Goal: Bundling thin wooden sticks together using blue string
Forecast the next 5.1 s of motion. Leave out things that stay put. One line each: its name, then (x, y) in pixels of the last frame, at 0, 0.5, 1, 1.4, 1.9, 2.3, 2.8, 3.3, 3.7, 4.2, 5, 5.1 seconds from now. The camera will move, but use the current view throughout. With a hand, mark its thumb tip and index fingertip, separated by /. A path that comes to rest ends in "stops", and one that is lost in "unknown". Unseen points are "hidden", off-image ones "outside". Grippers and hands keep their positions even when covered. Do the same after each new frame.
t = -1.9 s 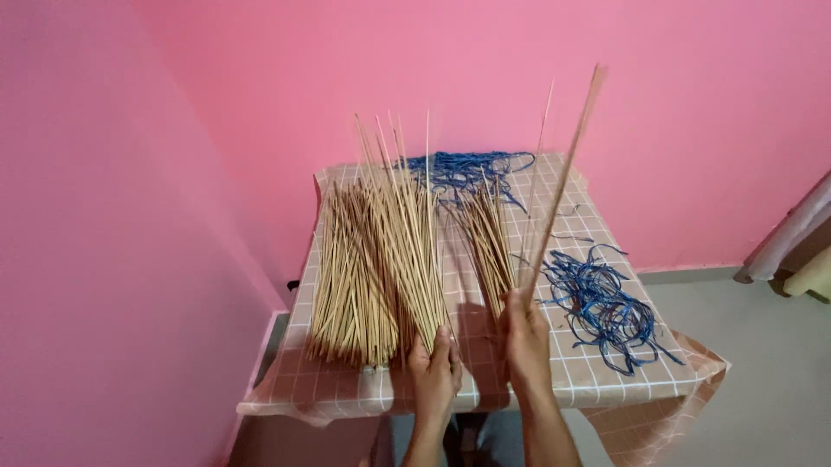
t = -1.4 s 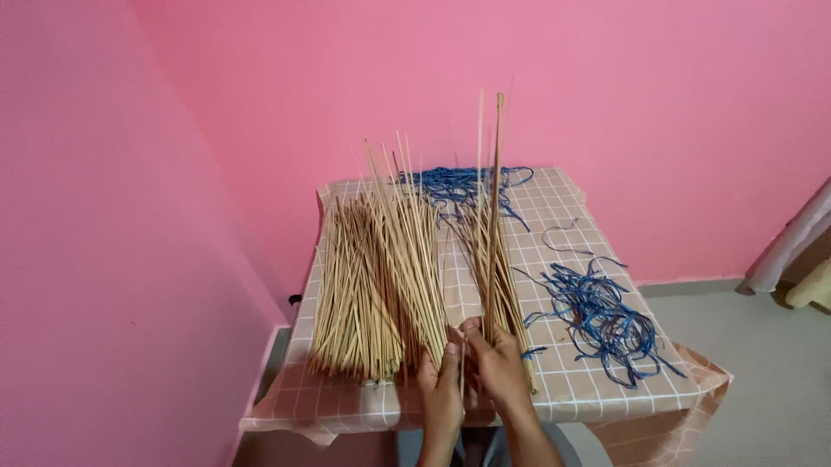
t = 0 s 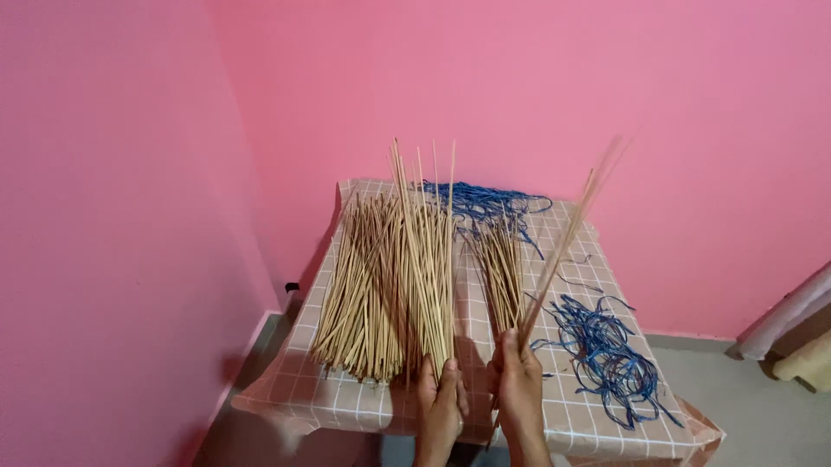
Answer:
bundle of thin wooden sticks: (552, 270) (499, 262) (550, 267) (508, 265) (538, 266) (513, 268) (512, 268) (519, 262) (527, 268) (527, 262) (499, 268) (515, 262)
handful of thin wooden sticks: (428, 279) (427, 277) (436, 279) (434, 279) (436, 276) (437, 280) (432, 280) (426, 280) (438, 281) (434, 282) (452, 283) (441, 284)
left hand: (451, 361)/(430, 351) (452, 361)/(456, 349) (463, 370)/(459, 377) (457, 371)/(468, 373) (457, 373)/(465, 374) (451, 370)/(459, 375) (454, 372)/(445, 361) (447, 364)/(457, 374) (458, 371)/(457, 374) (445, 365)/(457, 379) (462, 375)/(457, 368) (455, 373)/(465, 382)
right hand: (507, 334)/(492, 348) (474, 343)/(465, 347) (508, 334)/(488, 340) (481, 341)/(469, 352) (497, 333)/(479, 342) (487, 337)/(474, 353) (472, 343)/(463, 346) (490, 335)/(476, 342) (494, 336)/(479, 342) (493, 336)/(480, 347) (473, 345)/(464, 348) (482, 339)/(471, 349)

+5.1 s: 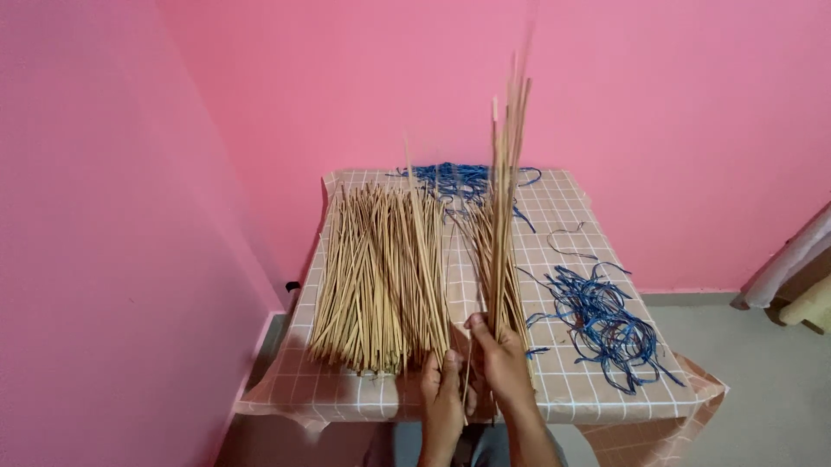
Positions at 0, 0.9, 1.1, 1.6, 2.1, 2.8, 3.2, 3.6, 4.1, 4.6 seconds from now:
bundle of thin wooden sticks: (501, 240) (499, 242) (531, 238) (503, 245) (524, 237) (484, 220) (528, 210) (494, 211) (539, 206) (505, 196)
handful of thin wooden sticks: (430, 269) (443, 264) (431, 264) (446, 264) (430, 263) (432, 246) (445, 238) (440, 236) (445, 234) hidden
left hand: (451, 355)/(463, 362) (457, 353)/(468, 362) (445, 346)/(460, 356) (460, 355)/(460, 352) (444, 352)/(458, 356) (448, 318)/(452, 310) (446, 315)/(458, 318) (456, 321)/(447, 304) (446, 314)/(463, 306) (468, 328)/(465, 299)
right hand: (475, 319)/(465, 331) (471, 321)/(463, 327) (490, 308)/(477, 318) (471, 316)/(462, 320) (486, 311)/(473, 323) (459, 286)/(451, 289) (489, 271)/(478, 289) (458, 286)/(455, 294) (497, 274)/(483, 284) (475, 279)/(468, 290)

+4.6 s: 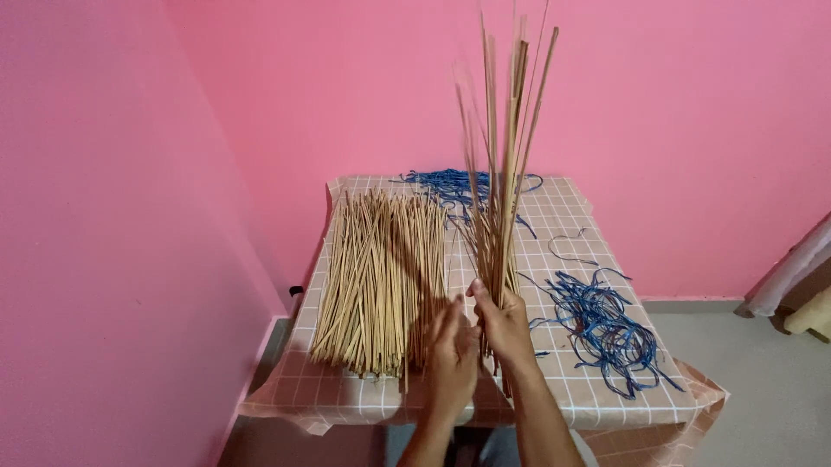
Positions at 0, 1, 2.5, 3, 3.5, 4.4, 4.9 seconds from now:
bundle of thin wooden sticks: (504, 201) (532, 233) (480, 214) (486, 214) (479, 215) (366, 304) (354, 285)
left hand: (468, 333)/(465, 303) (401, 330)/(391, 343) (504, 257)/(498, 265) (511, 268)/(503, 277) (499, 256)/(485, 280) (458, 300)/(471, 281) (455, 280)/(443, 278)
right hand: (475, 284)/(468, 294) (476, 296)/(475, 329) (459, 296)/(452, 296) (464, 303)/(456, 307) (450, 312)/(448, 316) (498, 329)/(498, 320) (531, 284)/(543, 286)

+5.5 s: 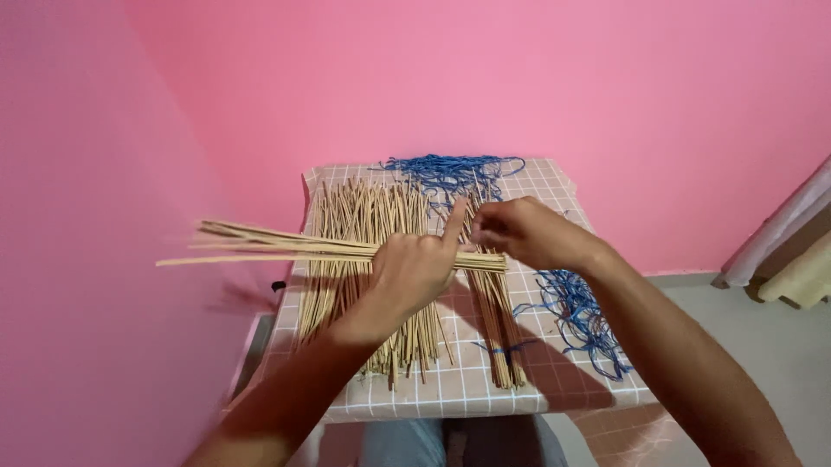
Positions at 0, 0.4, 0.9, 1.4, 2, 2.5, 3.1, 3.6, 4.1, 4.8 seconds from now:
bundle of thin wooden sticks: (351, 252) (331, 247) (342, 264) (317, 272) (334, 276) (317, 275) (317, 279) (364, 263) (480, 262) (465, 302)
piece of blue string: (467, 241) (472, 237) (466, 250) (455, 270) (454, 293) (449, 289) (455, 289) (469, 278) (526, 308) (493, 323)
left hand: (460, 248)/(459, 199) (444, 256)/(431, 242) (437, 277)/(436, 251) (418, 268)/(422, 270) (425, 281)/(426, 286) (422, 283)/(424, 289) (418, 295)/(425, 301) (451, 266)/(449, 266) (512, 317)/(529, 302) (483, 329)/(497, 314)
right hand: (478, 236)/(485, 240) (504, 241)/(498, 244) (483, 259)/(483, 252) (478, 276)/(486, 278) (478, 302)/(457, 300) (463, 311)/(467, 317) (462, 266)/(464, 277) (480, 301)/(472, 294) (554, 302)/(544, 299) (517, 324)/(509, 322)

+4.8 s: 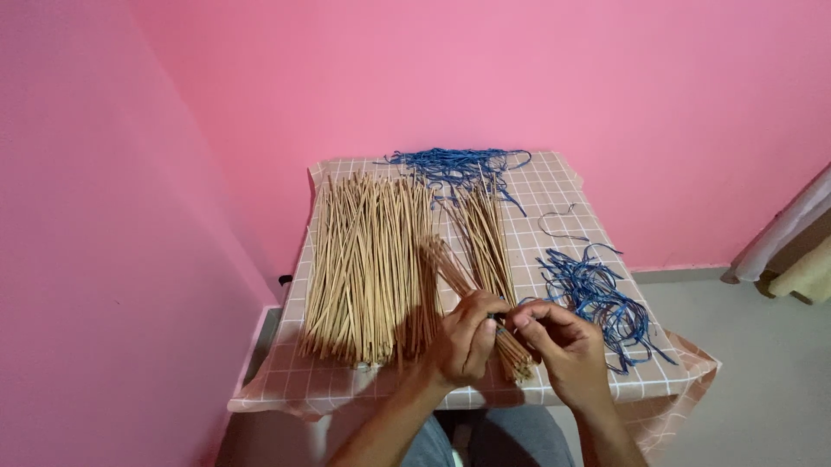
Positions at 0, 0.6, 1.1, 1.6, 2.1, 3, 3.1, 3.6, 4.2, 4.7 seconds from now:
bundle of thin wooden sticks: (471, 298) (463, 306) (462, 311) (459, 314) (459, 313) (459, 315) (459, 314) (455, 309) (451, 310) (446, 303)
piece of blue string: (500, 319) (484, 332) (482, 341) (481, 354) (480, 356) (481, 362) (479, 361) (476, 355) (466, 349) (458, 341)
left hand: (490, 325)/(504, 311) (476, 332)/(480, 323) (478, 339)/(475, 330) (473, 349)/(478, 342) (469, 344)/(473, 347) (470, 356)/(469, 352) (471, 357)/(470, 354) (472, 356)/(470, 353) (462, 352)/(457, 349) (442, 345)/(444, 342)
right hand: (523, 321)/(515, 318) (498, 344)/(491, 329) (491, 347)/(486, 312) (489, 348)/(476, 314) (484, 348)/(478, 343) (492, 366)/(487, 361) (492, 367)/(485, 362) (488, 360)/(487, 365) (475, 345)/(465, 339) (478, 339)/(477, 342)

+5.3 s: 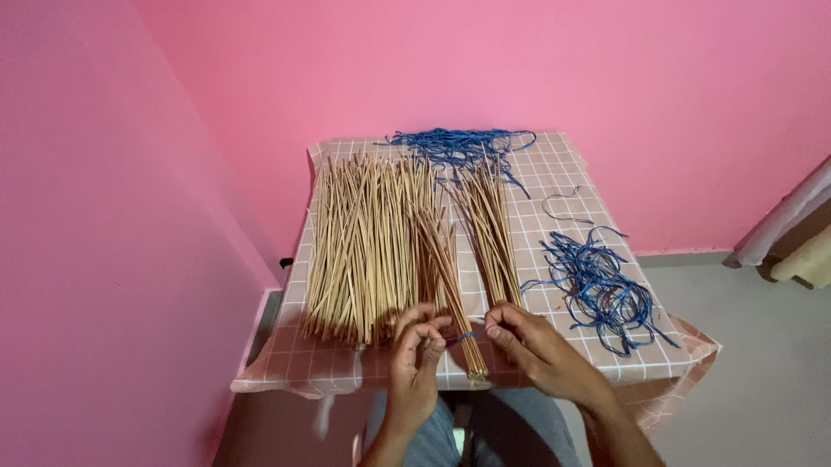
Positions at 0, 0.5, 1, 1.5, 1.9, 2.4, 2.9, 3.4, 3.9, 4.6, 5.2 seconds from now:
bundle of thin wooden sticks: (452, 292) (481, 290) (496, 258) stops
piece of blue string: (466, 335) (493, 354) (505, 329) (502, 316) stops
handful of thin wooden sticks: hidden hidden hidden (422, 250) (419, 247) (420, 246) (420, 248) (420, 246) (417, 244) (409, 229) (428, 228)
left hand: (443, 338)/(447, 344) (456, 344)/(453, 328) (464, 352)/(458, 341) (462, 285)/(421, 259) (430, 285)/(419, 266) (435, 275)/(416, 258) (433, 270)/(420, 267) (428, 265)/(429, 274) (424, 260)/(425, 267) (418, 259)/(407, 250) (436, 269)/(417, 258)
right hand: (489, 332)/(489, 337) (489, 366)/(479, 343) (512, 317)/(510, 280) (498, 318)/(516, 286) stops

